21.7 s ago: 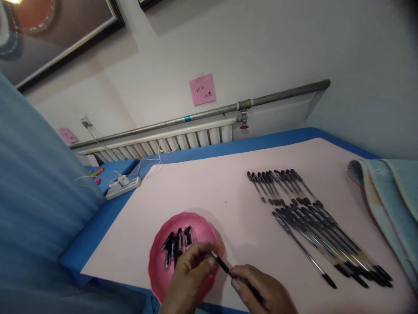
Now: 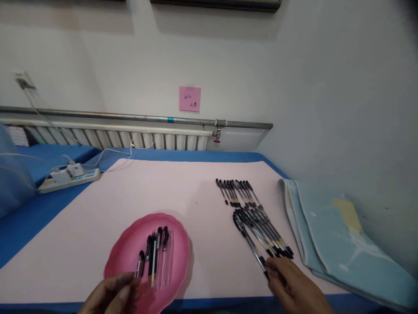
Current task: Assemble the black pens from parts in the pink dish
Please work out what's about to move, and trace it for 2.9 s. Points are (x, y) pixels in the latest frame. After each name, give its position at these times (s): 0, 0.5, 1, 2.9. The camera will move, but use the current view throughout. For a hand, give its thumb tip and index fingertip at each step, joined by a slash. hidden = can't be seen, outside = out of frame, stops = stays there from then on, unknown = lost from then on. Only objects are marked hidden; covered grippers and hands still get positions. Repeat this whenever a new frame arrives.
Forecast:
black pen with clear barrel: (253, 249) (250, 246) (246, 243) (246, 243)
black pen cap: (238, 223) (236, 221) (232, 217) (232, 217)
black ink refill with yellow end: (151, 259) (151, 259) (151, 259) (221, 255)
right hand: (270, 269)/(263, 265) (264, 268)/(253, 257) (204, 262)/(196, 261) (219, 247)/(212, 258)

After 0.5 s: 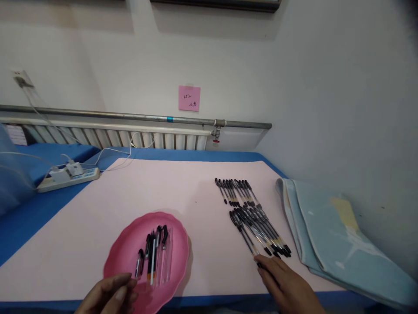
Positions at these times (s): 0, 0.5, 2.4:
black ink refill with yellow end: (150, 257) (150, 257) (219, 253)
right hand: (262, 266)/(251, 256) (203, 260)/(195, 259) (218, 245)/(211, 256)

